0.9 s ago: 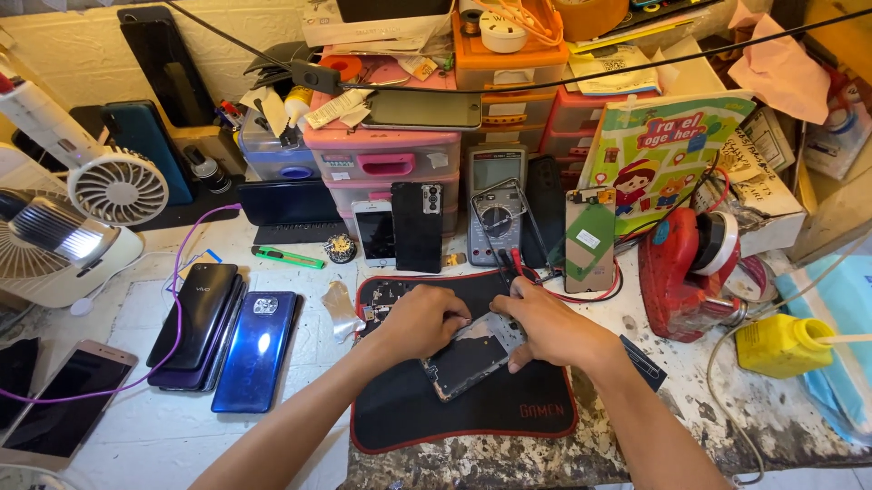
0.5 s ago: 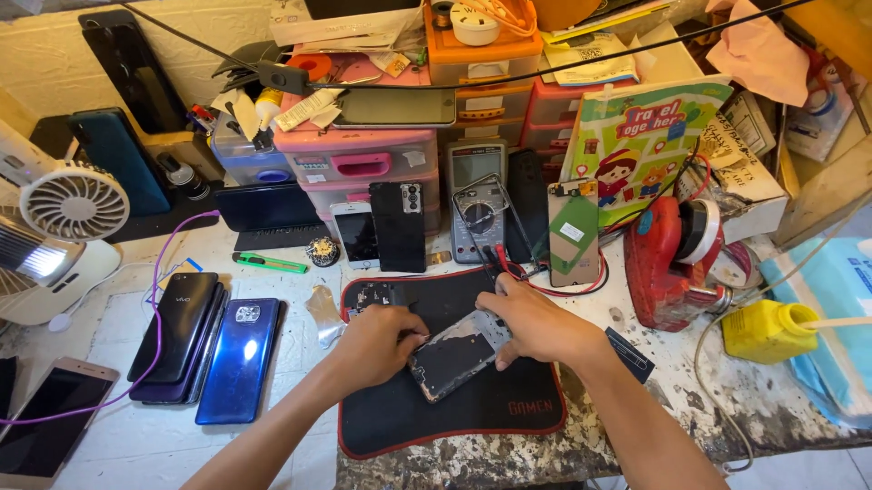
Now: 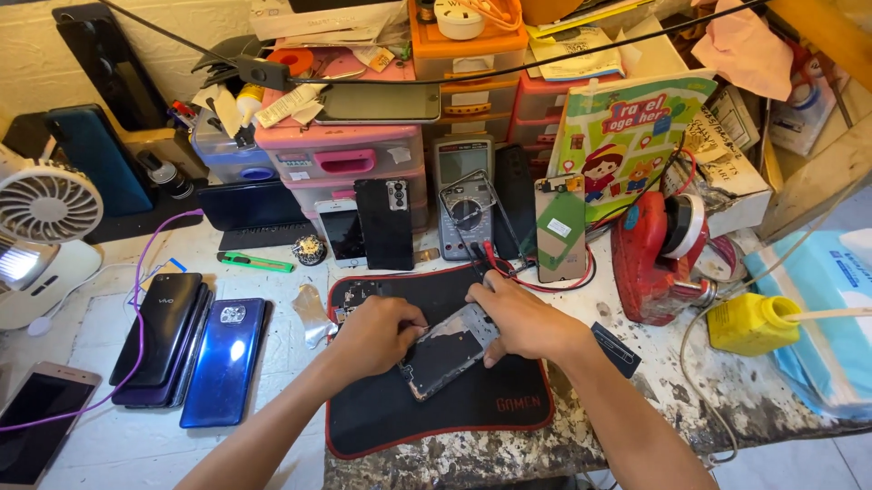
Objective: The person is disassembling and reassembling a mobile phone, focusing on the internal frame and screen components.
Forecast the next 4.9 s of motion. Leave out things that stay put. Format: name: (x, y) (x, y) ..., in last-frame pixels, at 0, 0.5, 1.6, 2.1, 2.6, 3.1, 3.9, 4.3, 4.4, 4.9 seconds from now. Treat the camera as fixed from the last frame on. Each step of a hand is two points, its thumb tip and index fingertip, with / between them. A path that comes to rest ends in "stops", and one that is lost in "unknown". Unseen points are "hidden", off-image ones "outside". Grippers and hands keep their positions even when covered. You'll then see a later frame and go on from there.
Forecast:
left hand: (419, 328)/(425, 330) (438, 314)/(445, 316) (431, 320)/(439, 321) (431, 319)/(438, 321) (426, 325)/(434, 327) (392, 383)/(400, 384) (424, 333)/(431, 335) (437, 308)/(446, 309) (434, 315)/(443, 316) (433, 317)/(442, 318)
right hand: (489, 369)/(470, 297) (487, 371)/(483, 288) (462, 357)/(472, 303) (462, 356)/(471, 303) (460, 356)/(469, 302) (455, 358)/(472, 308) (460, 360)/(468, 305) stops

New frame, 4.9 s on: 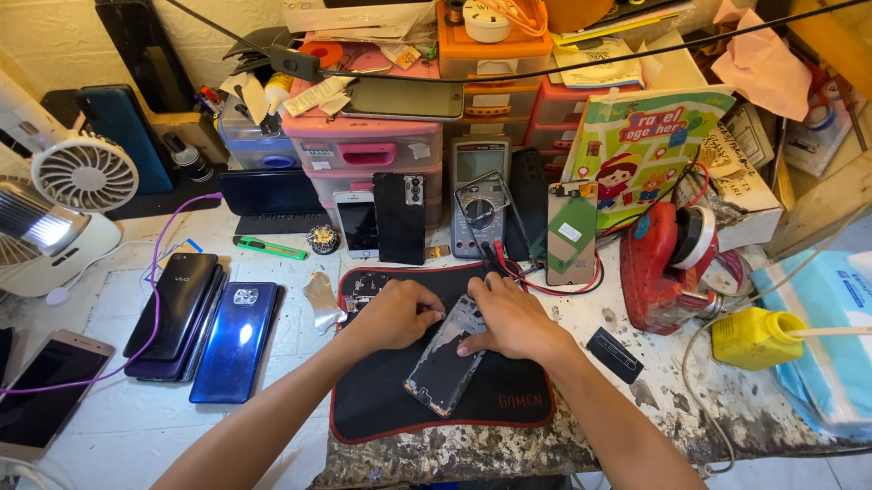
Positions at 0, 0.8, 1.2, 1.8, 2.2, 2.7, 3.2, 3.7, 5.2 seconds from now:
left hand: (440, 310)/(448, 312) (445, 304)/(453, 303) (451, 293)/(457, 294) (450, 292)/(456, 292) (449, 294)/(456, 293) (450, 292)/(457, 292) (450, 292)/(455, 291) (426, 330)/(435, 330) (388, 401)/(400, 415)

